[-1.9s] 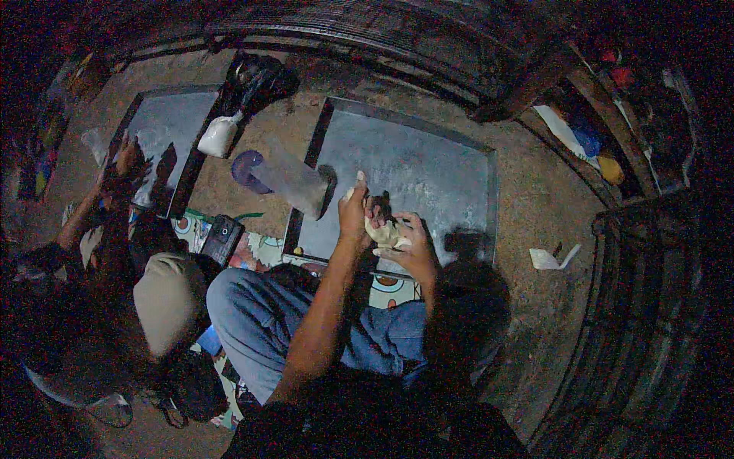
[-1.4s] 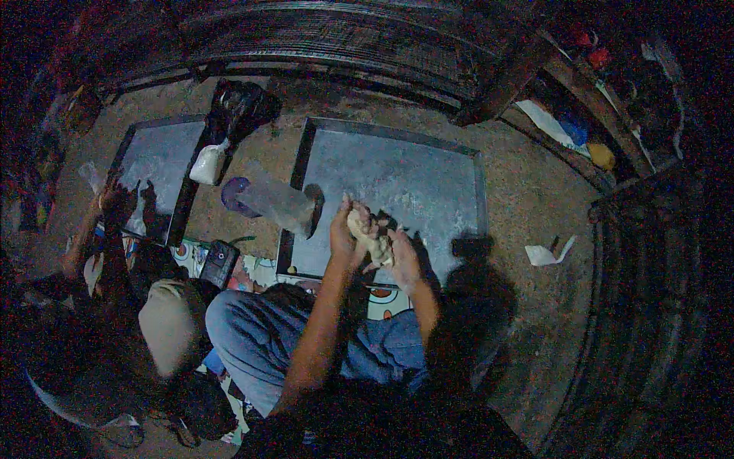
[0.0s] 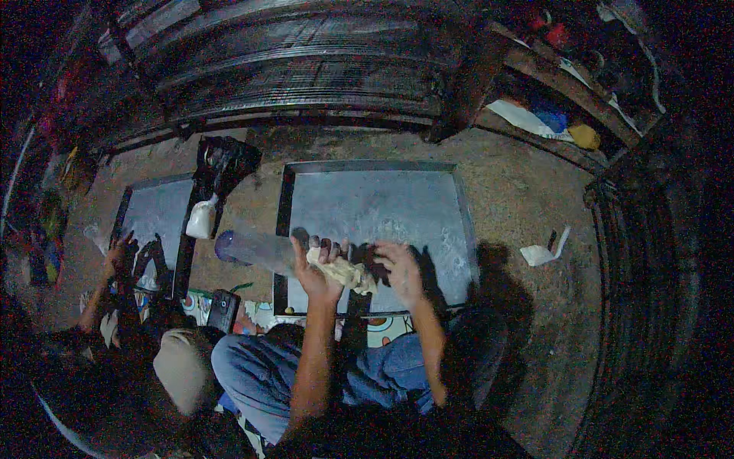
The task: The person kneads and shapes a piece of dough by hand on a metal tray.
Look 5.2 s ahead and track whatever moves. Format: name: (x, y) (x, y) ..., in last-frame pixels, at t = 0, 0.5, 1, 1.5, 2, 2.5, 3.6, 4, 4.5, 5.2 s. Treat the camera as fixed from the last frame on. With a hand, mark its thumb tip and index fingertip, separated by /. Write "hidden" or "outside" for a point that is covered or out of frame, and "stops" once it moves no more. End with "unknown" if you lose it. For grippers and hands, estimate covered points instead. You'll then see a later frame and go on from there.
pale yellow dough: (342, 271) (370, 275) (371, 282) (382, 275) (382, 270) (376, 268) (371, 255) (380, 246) (371, 244) (375, 235)
left hand: (297, 238)/(320, 241) (352, 238)/(365, 240) (360, 278)/(363, 267) (369, 276)/(368, 267) (369, 281)/(367, 275) (367, 277)/(365, 273) (378, 272)/(374, 251) (375, 265)/(373, 246) (379, 265)/(377, 247) (373, 235)/(372, 230)
right hand: (406, 246)/(385, 243) (362, 276)/(365, 269) (374, 291)/(378, 259) (413, 242)/(409, 244) (403, 277)/(399, 265) (385, 287)/(385, 262) (390, 269)/(387, 246) (384, 267)/(384, 244) (385, 254)/(383, 238) (384, 256)/(383, 231)

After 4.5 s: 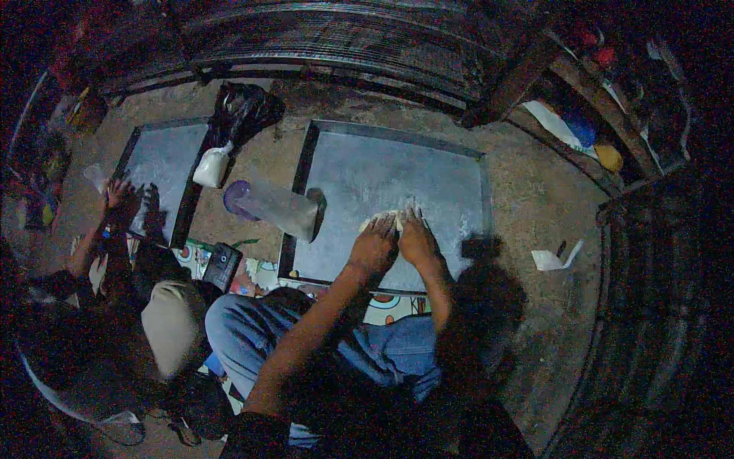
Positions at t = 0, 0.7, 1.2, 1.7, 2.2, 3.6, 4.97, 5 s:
pale yellow dough: (392, 219) (397, 211) (398, 207) (400, 204) (399, 201) (394, 232) (376, 224) (370, 225)
left hand: (399, 243)/(400, 223) (395, 211)/(394, 206) (404, 225)/(401, 198) (394, 215)/(402, 193) (397, 219)/(400, 200) (376, 251)/(377, 237) (378, 221)/(377, 214) (375, 221)/(374, 215)
right hand: (405, 233)/(405, 216) (405, 234)/(409, 207) (419, 217)/(423, 191) (402, 229)/(410, 204) (405, 221)/(408, 200) (402, 236)/(401, 222) (377, 239)/(392, 223) (376, 242)/(389, 225)

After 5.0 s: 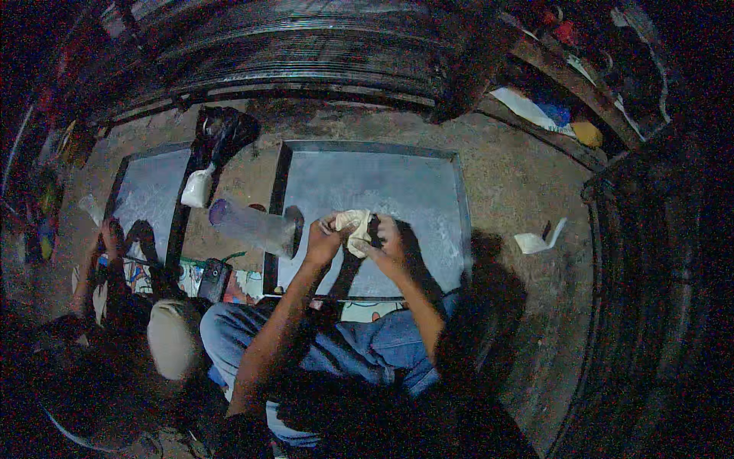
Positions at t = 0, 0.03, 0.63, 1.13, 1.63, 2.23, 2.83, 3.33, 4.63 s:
pale yellow dough: (356, 229) (351, 231) (368, 224) (369, 222) (391, 242) (390, 247) (366, 224) (367, 235) (366, 235)
left hand: (358, 226)/(356, 220) (355, 226)/(353, 221) (364, 224)/(361, 210) (358, 225)/(357, 214) (385, 247)/(381, 231) (387, 242)/(387, 251) (344, 207)/(358, 215) (352, 224)/(344, 212) (357, 240)/(353, 223)
right hand: (358, 244)/(372, 227) (357, 246)/(370, 229) (357, 240)/(370, 220) (373, 231)/(385, 214) (398, 214)/(403, 226) (409, 209)/(390, 222) (369, 246)/(372, 216) (367, 246)/(367, 231) (372, 252)/(370, 232)

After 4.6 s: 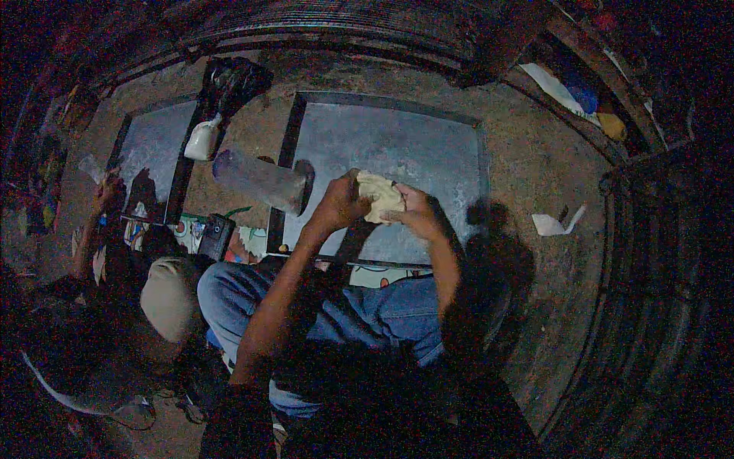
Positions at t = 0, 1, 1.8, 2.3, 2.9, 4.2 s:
pale yellow dough: (380, 196) (376, 203) (375, 200) (381, 212) (377, 195) (381, 209)
left hand: (371, 201)/(368, 183) (369, 218)/(375, 184) (363, 176)/(364, 186) (375, 185)/(371, 197) (375, 199)/(371, 186) (373, 199)/(365, 205)
right hand: (385, 215)/(384, 193) (384, 224)/(380, 199) (382, 200)/(384, 190) (387, 194)/(392, 191) (389, 212)/(387, 197) (377, 219)/(382, 200)

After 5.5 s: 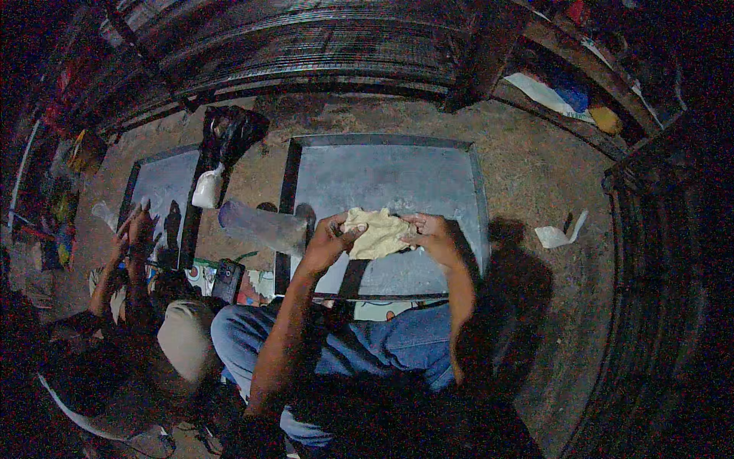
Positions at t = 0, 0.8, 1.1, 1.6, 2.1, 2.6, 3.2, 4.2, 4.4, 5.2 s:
pale yellow dough: (377, 233) (379, 238) (384, 235) (383, 237) (387, 239) (378, 230) (378, 212) (380, 226) (385, 235) (379, 242)
left hand: (361, 228)/(362, 222) (372, 254)/(370, 219) (372, 255)/(371, 217) (373, 247)/(367, 217) (369, 244)/(372, 238) (350, 217)/(349, 227) (370, 234)/(365, 215) (364, 227)/(365, 217) (381, 245)/(375, 224) (362, 237)/(368, 222)
right hand: (399, 241)/(396, 226) (390, 232)/(396, 232) (391, 230)/(401, 216) (395, 227)/(402, 215) (406, 228)/(413, 220) (404, 226)/(412, 219) (388, 250)/(393, 202) (396, 221)/(393, 227) (396, 220)/(397, 231) (391, 238)/(383, 215)

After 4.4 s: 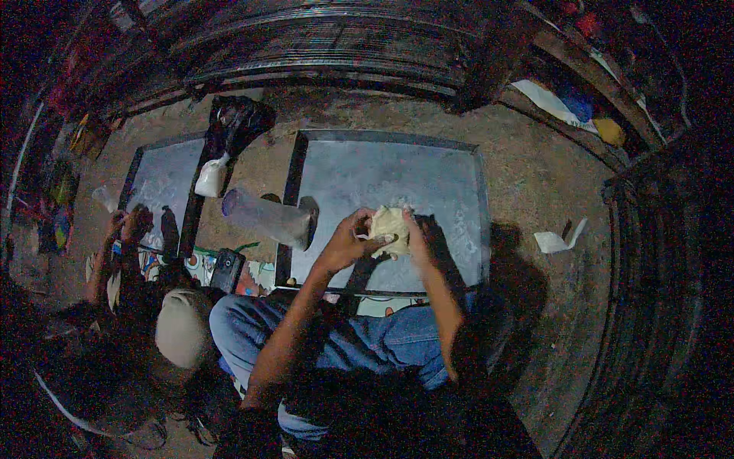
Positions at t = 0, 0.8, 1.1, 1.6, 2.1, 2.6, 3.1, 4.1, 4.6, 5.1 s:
pale yellow dough: (390, 229) (384, 236) (382, 231) (386, 242) (388, 237) (381, 244) (385, 238) (424, 237) (414, 238) (364, 253)
left hand: (386, 239)/(381, 218) (369, 230)/(375, 216) (361, 217)/(371, 216) (376, 232)/(380, 225) (374, 245)/(383, 229) (379, 252)/(374, 220) (382, 250)/(383, 242) (374, 248)/(374, 245) (398, 251)/(398, 235) (374, 245)/(377, 244)
right hand: (401, 215)/(400, 227) (397, 233)/(389, 210) (406, 220)/(388, 212) (390, 242)/(387, 233) (392, 245)/(393, 218) (372, 259)/(380, 232) (383, 258)/(395, 224) (400, 240)/(406, 227) (402, 246)/(402, 232) (415, 259)/(420, 250)

